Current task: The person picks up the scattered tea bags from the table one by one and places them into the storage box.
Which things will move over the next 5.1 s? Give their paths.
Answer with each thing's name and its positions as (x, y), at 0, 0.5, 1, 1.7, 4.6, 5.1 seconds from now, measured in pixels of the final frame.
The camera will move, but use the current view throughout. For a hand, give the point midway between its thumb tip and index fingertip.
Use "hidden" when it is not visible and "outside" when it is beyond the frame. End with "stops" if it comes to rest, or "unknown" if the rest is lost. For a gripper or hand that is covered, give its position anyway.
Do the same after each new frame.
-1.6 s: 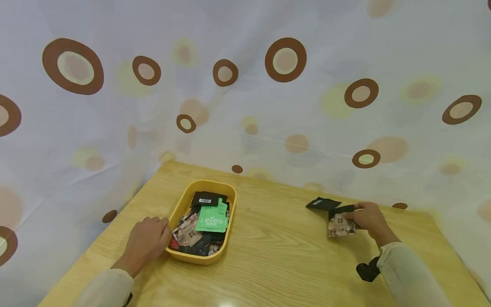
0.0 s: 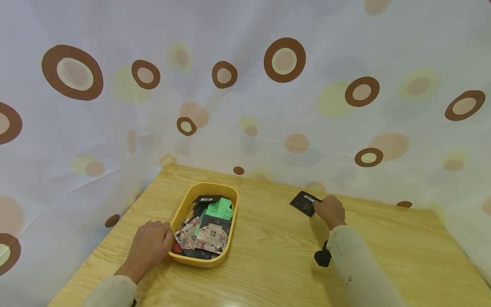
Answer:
black tea bag with white barcode: (305, 203) (305, 203) (311, 206) (230, 206) (193, 220) (193, 220)
right hand: (318, 205) (320, 202) (317, 215) (248, 211) unknown

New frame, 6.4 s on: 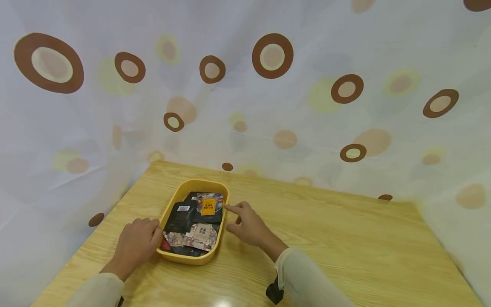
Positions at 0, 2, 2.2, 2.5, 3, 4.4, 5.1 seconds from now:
patterned tea bag with orange label: hidden hidden (357, 268) (264, 229) (187, 237) stops

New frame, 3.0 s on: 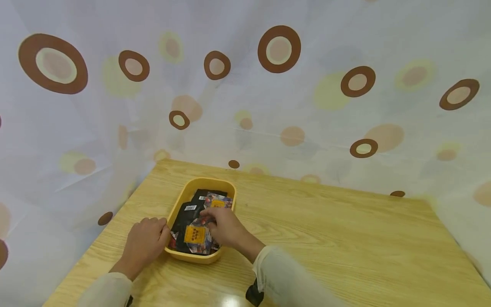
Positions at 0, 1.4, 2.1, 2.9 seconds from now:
patterned tea bag with green label: hidden hidden (219, 210) (206, 202)

